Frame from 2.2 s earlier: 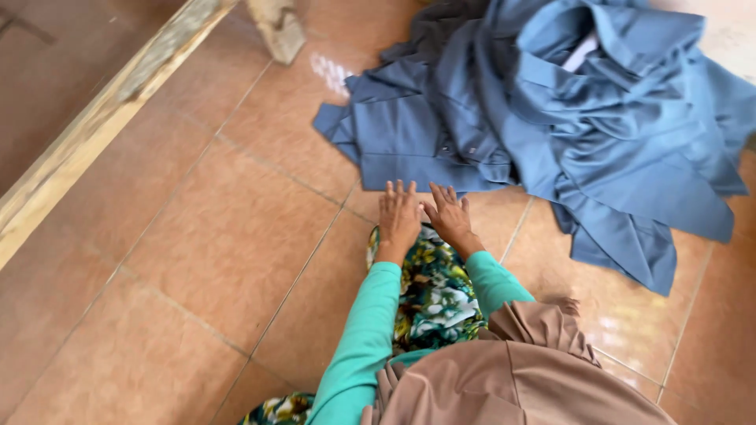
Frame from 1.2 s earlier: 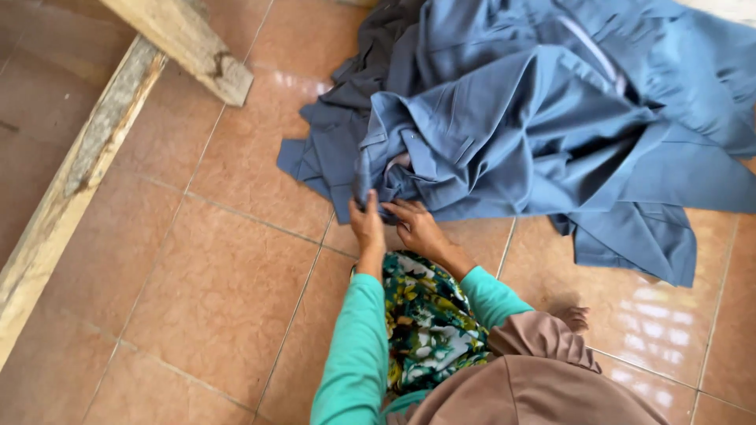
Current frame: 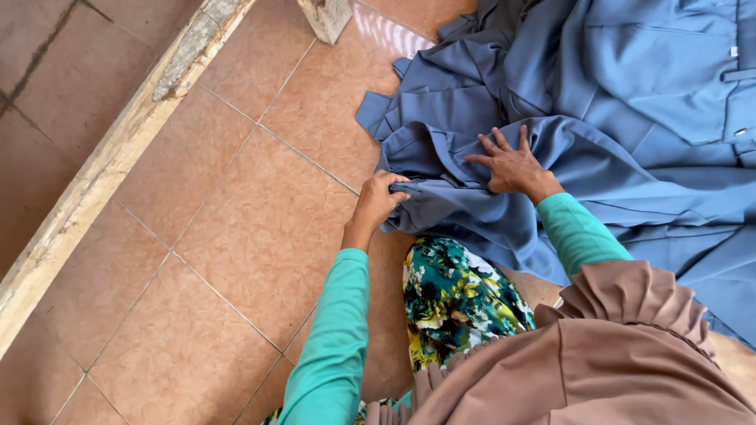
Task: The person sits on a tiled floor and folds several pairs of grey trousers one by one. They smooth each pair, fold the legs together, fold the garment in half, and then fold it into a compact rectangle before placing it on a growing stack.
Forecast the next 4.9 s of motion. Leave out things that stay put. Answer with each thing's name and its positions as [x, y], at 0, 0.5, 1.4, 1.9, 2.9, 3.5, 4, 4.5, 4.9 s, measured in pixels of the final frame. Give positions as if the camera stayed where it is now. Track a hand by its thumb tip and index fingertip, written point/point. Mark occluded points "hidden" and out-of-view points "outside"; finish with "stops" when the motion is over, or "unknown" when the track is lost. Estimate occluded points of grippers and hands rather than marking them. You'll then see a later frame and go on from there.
blue-grey trousers: [573, 189] [565, 207] [557, 201] [488, 181] [316, 272] [307, 305] [284, 325] [254, 360] [239, 357]
left hand: [406, 195]/[408, 179] [385, 191]/[387, 178] [370, 145]/[373, 125] [307, 187]/[310, 175] [216, 420]/[215, 407] [269, 357]/[287, 357] [214, 405]/[237, 406] [254, 385]/[285, 386] [255, 356]/[276, 355]
right hand: [497, 179]/[466, 159] [454, 152]/[457, 152] [489, 193]/[497, 188] [448, 181]/[453, 187] [291, 330]/[290, 328] [290, 361]/[290, 362] [344, 326]/[348, 328] [325, 331]/[333, 334] [332, 331]/[337, 332]

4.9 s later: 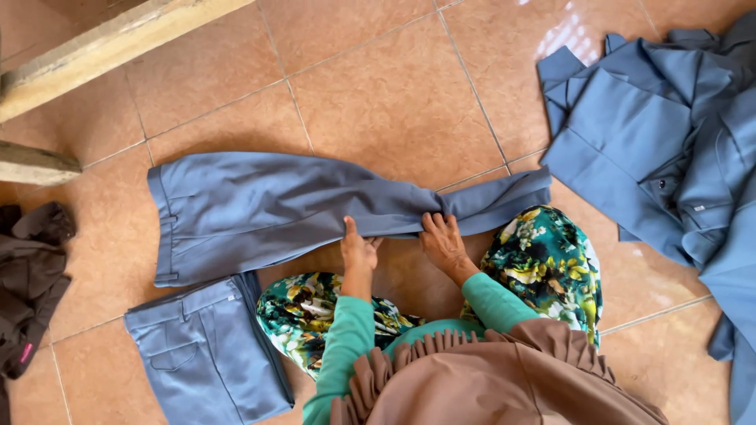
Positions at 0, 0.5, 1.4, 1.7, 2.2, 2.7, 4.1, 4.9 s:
blue-grey trousers: [348, 203] [301, 173] [324, 202] [329, 202] [328, 200] [328, 198] [402, 191] [338, 204]
left hand: [346, 212]/[350, 225] [260, 171]/[275, 178] [294, 242]/[293, 255] [292, 241]/[265, 248] [357, 188]/[354, 167] [360, 185]/[354, 163] [465, 197]/[463, 183] [349, 220]/[337, 212]
right hand: [424, 234]/[426, 236] [460, 151]/[461, 159] [484, 212]/[477, 215] [489, 229]/[485, 227] [490, 182]/[504, 175] [494, 185]/[505, 186] [588, 129]/[625, 88] [458, 194]/[466, 178]

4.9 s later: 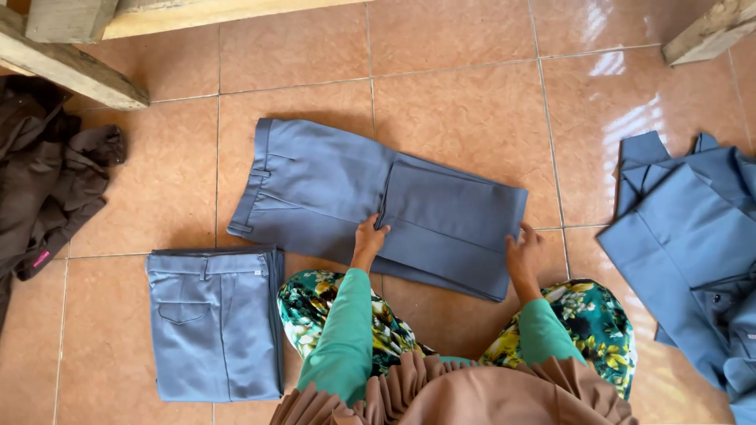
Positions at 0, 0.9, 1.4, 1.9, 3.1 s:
blue-grey trousers: [384, 207] [505, 228] [461, 223] [459, 221] [454, 223]
left hand: [389, 225]/[378, 214] [501, 276]/[514, 252] [394, 214]/[392, 217] [396, 248]/[371, 233] [454, 279]/[449, 300]
right hand: [505, 235]/[519, 221] [614, 229]/[629, 202] [468, 243]/[476, 223] [469, 296]/[489, 261] [479, 282]/[485, 282]

